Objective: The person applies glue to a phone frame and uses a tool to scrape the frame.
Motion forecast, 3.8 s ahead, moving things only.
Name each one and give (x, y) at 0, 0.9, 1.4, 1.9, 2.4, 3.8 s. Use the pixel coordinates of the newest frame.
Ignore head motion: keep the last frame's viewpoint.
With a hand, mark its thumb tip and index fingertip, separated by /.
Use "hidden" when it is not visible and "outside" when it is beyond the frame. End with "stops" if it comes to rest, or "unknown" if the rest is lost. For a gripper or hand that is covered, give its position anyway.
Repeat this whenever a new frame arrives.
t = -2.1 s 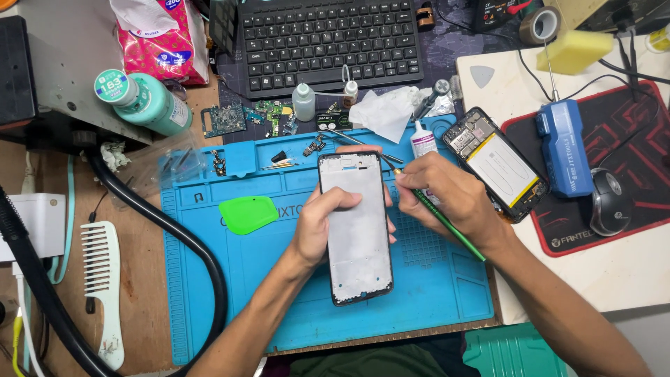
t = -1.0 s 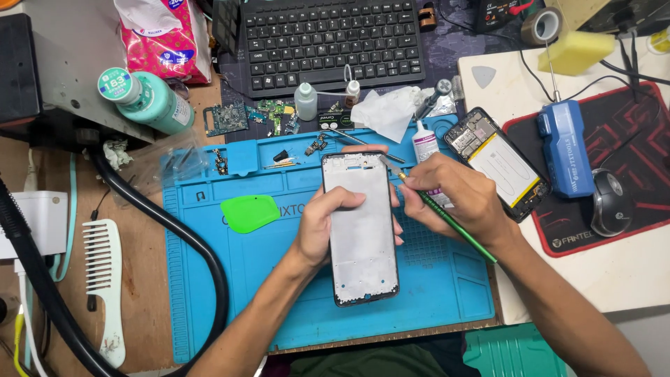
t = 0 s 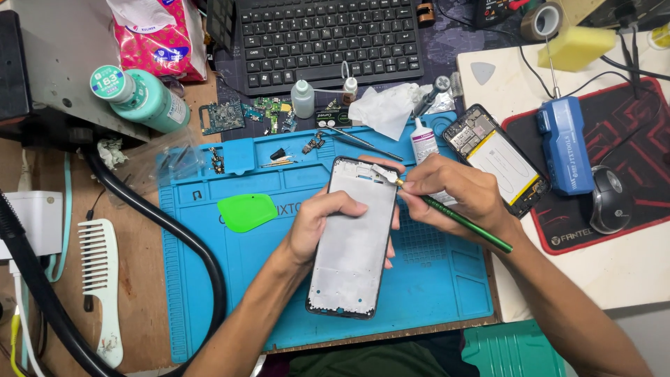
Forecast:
left hand: (369, 207)/(392, 194) (366, 199)/(380, 175) stops

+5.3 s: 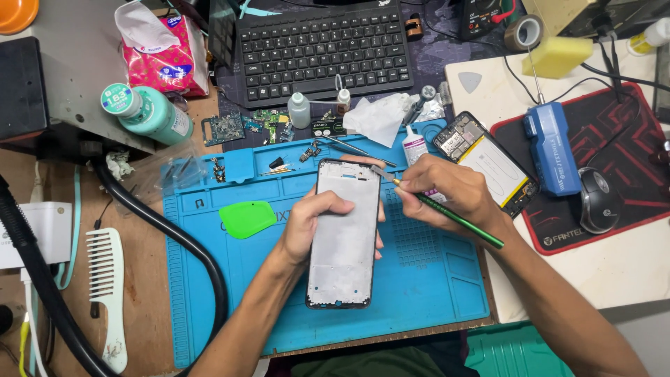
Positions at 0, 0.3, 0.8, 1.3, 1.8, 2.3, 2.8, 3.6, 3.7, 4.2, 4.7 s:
phone frame with silver plate: (343, 234) (346, 232) (346, 236) (343, 234) (344, 235) (344, 233) (343, 232) (331, 233) (337, 236) (339, 236) (339, 219)
green-handled scraping knife: (439, 207) (438, 207) (434, 210) (436, 207) (430, 206) (438, 205) (435, 207) (432, 205) (430, 204) (430, 204) (403, 191)
left hand: (356, 205)/(369, 186) (361, 198)/(373, 181) (361, 206)/(375, 181) (361, 205)/(374, 183) (359, 208)/(373, 187) (356, 205)/(372, 187) (355, 203)/(376, 182) (342, 194)/(383, 196) (347, 198)/(389, 204) (349, 203)/(387, 200) (348, 192)/(368, 177)
right hand: (400, 190)/(407, 193) (398, 189)/(406, 192) (392, 192)/(398, 196) (397, 188)/(404, 192) (392, 190)/(396, 193) (399, 188)/(406, 190) (397, 188)/(402, 190) (398, 189)/(401, 189) (396, 189)/(399, 190) (394, 191)/(397, 193) (376, 178)/(375, 178)

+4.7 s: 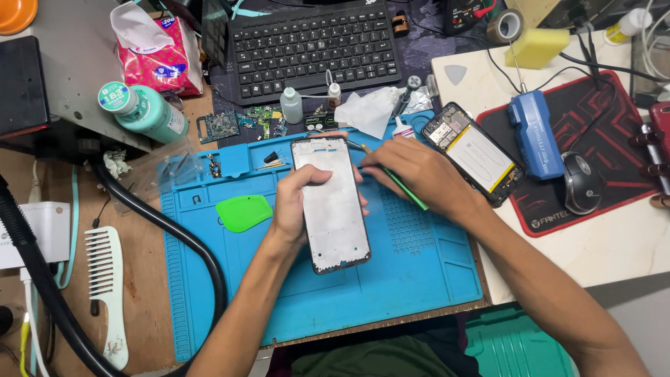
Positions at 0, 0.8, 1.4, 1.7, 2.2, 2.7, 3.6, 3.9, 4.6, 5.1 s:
phone frame with silver plate: (331, 204) (335, 205) (386, 220) (384, 216) (373, 217) (367, 223) (359, 225) (360, 224) (364, 228) (362, 223)
green-handled scraping knife: (392, 176) (379, 206) stops
purple toothbrush: (433, 89) (433, 89) (433, 89) (434, 87) (436, 85) (438, 82) (434, 86) (433, 84) (442, 50) (504, 68)
left hand: (338, 177)/(358, 163) (345, 176)/(349, 153) (399, 192)/(405, 146) (398, 189)/(398, 142) (386, 191)/(389, 141) (377, 196)/(386, 152) (365, 198)/(382, 161) (367, 196)/(384, 179) (373, 201)/(384, 157) (369, 196)/(381, 144)
right hand: (366, 165)/(364, 165) (386, 165)/(375, 159) (440, 94)/(451, 100) (441, 81)/(447, 98) (437, 88)/(447, 100) (432, 75)/(444, 86) (427, 63)/(443, 80) (427, 99)/(450, 99) (436, 41)/(437, 48) outside/(510, 29)

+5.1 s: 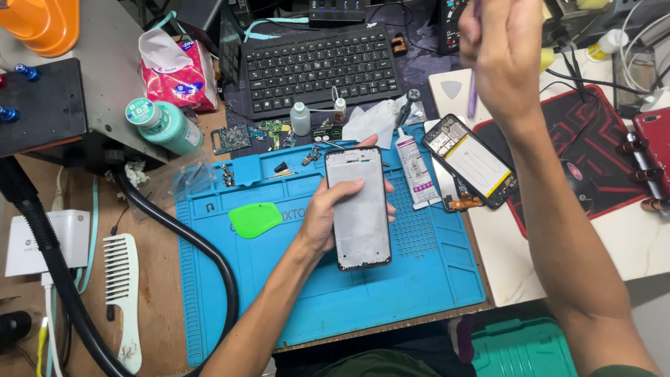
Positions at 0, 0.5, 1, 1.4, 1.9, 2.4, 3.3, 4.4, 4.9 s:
phone frame with silver plate: (358, 208) (352, 193) (345, 186) (357, 185) (334, 175) (351, 194) (332, 192) (312, 175) (290, 160)
purple toothbrush: (474, 68) (430, 145) (419, 155) (407, 158) (416, 147) (407, 152) (474, 97) (466, 104) (466, 104)
left hand: (363, 182)/(374, 139) (359, 167)/(371, 140) (349, 161)/(348, 118) (362, 158)/(366, 121) (330, 145)/(356, 132) (308, 139)/(370, 126) (298, 137)/(352, 114) (271, 124)/(323, 98) (233, 132)/(268, 92)
right hand: outside/(477, 36) (404, 136)/(385, 119) (403, 154)/(388, 143) (391, 156)/(374, 151) (402, 143)/(393, 129) (389, 148)/(371, 144) (473, 94)/(468, 84) (463, 93)/(459, 85) (409, 126)/(405, 120)

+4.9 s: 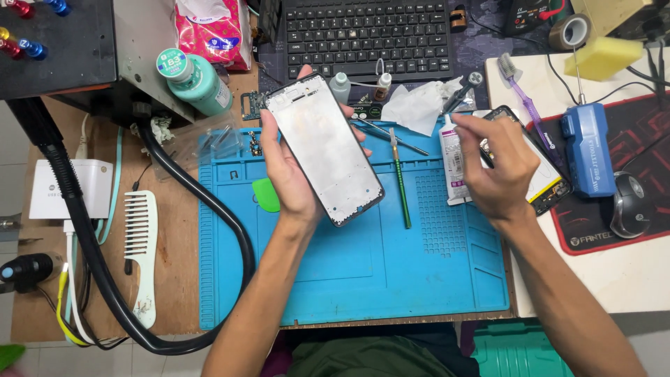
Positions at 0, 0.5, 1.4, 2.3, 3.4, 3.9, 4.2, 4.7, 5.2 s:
phone frame with silver plate: (323, 150) (322, 157) (345, 171) (375, 187) (382, 201) (408, 217) stops
white and purple glue tube: (454, 163) (454, 163) (454, 163) (460, 169) (496, 147) (480, 191) (466, 198) stops
left hand: (265, 111)/(307, 67) (255, 123)/(287, 75) (302, 117)/(347, 101) (357, 136)/(400, 138) (348, 141)/(406, 128) (384, 159)/(434, 149) (384, 154)/(440, 143) (387, 158)/(446, 154) (389, 157)/(446, 155)
right hand: (460, 125)/(458, 118) (410, 170)/(429, 181) (467, 134)/(458, 131) (431, 165)/(457, 150) (465, 175)/(461, 116) (452, 204)/(447, 168) (443, 209)/(443, 183) (446, 208)/(443, 185) (451, 207)/(446, 185)

